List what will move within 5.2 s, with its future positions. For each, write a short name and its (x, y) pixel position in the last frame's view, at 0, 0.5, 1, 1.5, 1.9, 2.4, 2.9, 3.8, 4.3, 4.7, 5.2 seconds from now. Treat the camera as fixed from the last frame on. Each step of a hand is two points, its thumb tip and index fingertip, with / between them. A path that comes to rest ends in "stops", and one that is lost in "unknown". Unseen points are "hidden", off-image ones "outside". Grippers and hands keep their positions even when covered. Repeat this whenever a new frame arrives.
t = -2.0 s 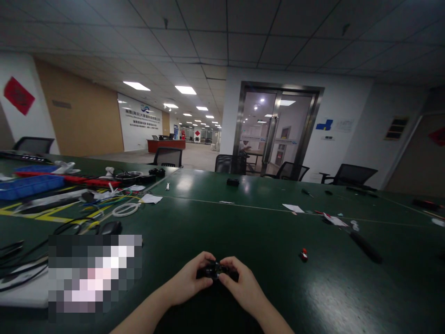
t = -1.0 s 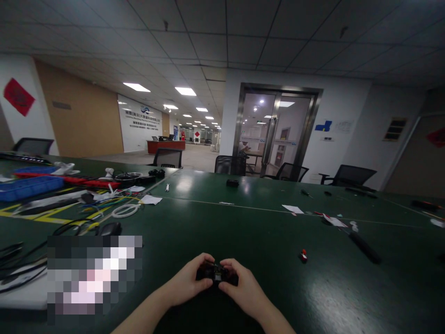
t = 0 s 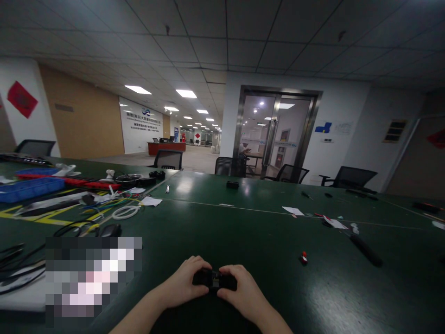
small silver and black module: (216, 280) (216, 282) (215, 282) (216, 280) (222, 268) (235, 255) (241, 250) (247, 248) (242, 251) (219, 271) (214, 280)
right hand: (221, 293)/(220, 272) (218, 294)/(215, 281) (217, 291)/(214, 282) (218, 290)/(216, 279) (225, 275)/(223, 267) (236, 261)/(234, 250) (242, 255)/(241, 245) (247, 251)/(247, 241) (241, 255)/(241, 247) (222, 276)/(220, 269) (216, 289)/(213, 280)

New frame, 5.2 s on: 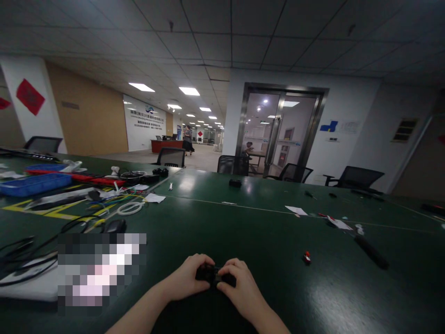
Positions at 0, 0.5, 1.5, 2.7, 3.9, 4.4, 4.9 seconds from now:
small silver and black module: (218, 277) (219, 279) (220, 276) (218, 271) (219, 272) (226, 261) (240, 254)
left hand: (206, 288)/(214, 268) (206, 287)/(214, 268) (210, 286)/(217, 266) (211, 283)/(218, 258) (211, 283)/(218, 263) (210, 282)/(215, 265) (208, 283)/(214, 267)
right hand: (220, 286)/(217, 277) (222, 288)/(218, 278) (225, 287)/(221, 263) (224, 282)/(220, 265) (222, 280)/(218, 271) (228, 267)/(225, 258) (239, 258)/(238, 247)

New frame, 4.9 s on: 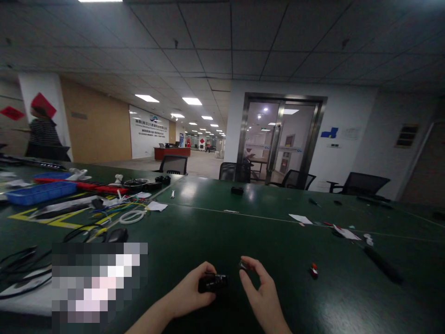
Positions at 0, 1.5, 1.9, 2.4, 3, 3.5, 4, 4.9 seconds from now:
small silver and black module: (243, 266) (253, 259) (241, 266) (223, 286) stops
right hand: (242, 271)/(241, 259) (255, 262)/(255, 255) (240, 271)/(238, 263) (226, 294)/(221, 285) (228, 298)/(221, 287) (228, 298)/(223, 287) (227, 300)/(223, 285) (229, 300)/(225, 279)

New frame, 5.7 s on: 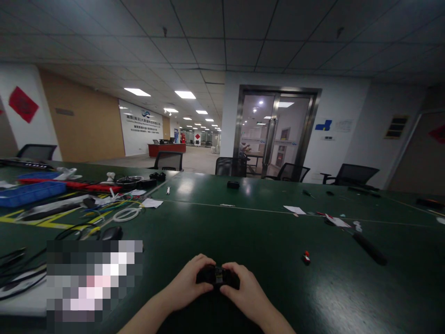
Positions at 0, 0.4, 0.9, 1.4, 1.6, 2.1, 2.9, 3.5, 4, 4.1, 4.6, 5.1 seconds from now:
small silver and black module: (219, 277) (220, 281) (218, 282) (219, 284) (219, 284) (219, 279) (236, 254) (242, 249) (239, 252) (237, 254) (231, 259) (215, 280)
right hand: (224, 289)/(222, 269) (224, 295)/(221, 273) (222, 294)/(218, 276) (221, 294)/(218, 284) (221, 294)/(218, 283) (222, 287)/(218, 277) (239, 260)/(237, 248) (244, 254)/(242, 244) (240, 257)/(239, 246) (239, 258)/(237, 247) (233, 265)/(230, 255) (219, 287)/(211, 278)

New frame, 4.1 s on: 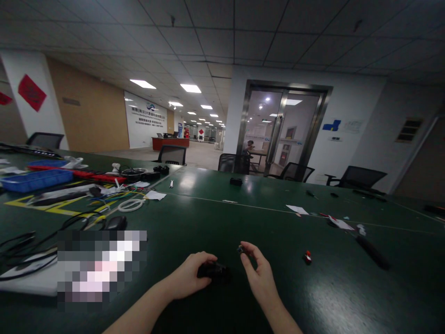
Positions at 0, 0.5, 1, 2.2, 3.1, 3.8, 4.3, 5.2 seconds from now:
small silver and black module: (241, 250) (235, 254) (218, 274) (218, 276) (220, 266) (219, 264) (219, 265) (221, 269)
left hand: (207, 283)/(217, 261) (209, 283)/(219, 263) (210, 282)/(219, 264) (210, 283)/(219, 264) (212, 279)/(218, 252) (212, 277)/(217, 258) (213, 279)/(217, 259) (216, 279)/(220, 260)
right hand: (243, 255)/(241, 243) (237, 261)/(234, 251) (222, 280)/(215, 272) (222, 284)/(214, 277) (227, 277)/(224, 257) (226, 276)/(223, 255) (225, 278)/(222, 255) (224, 277)/(221, 270)

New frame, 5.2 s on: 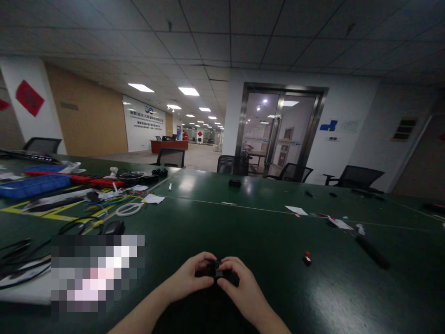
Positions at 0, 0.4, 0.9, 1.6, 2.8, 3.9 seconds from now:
small silver and black module: (219, 273) (221, 270) (230, 260) (240, 252) (238, 254) (221, 274)
right hand: (222, 281)/(219, 274) (223, 278)/(221, 270) (233, 265)/(230, 257) (240, 257)/(239, 246) (238, 259)/(237, 248) (223, 282)/(218, 272)

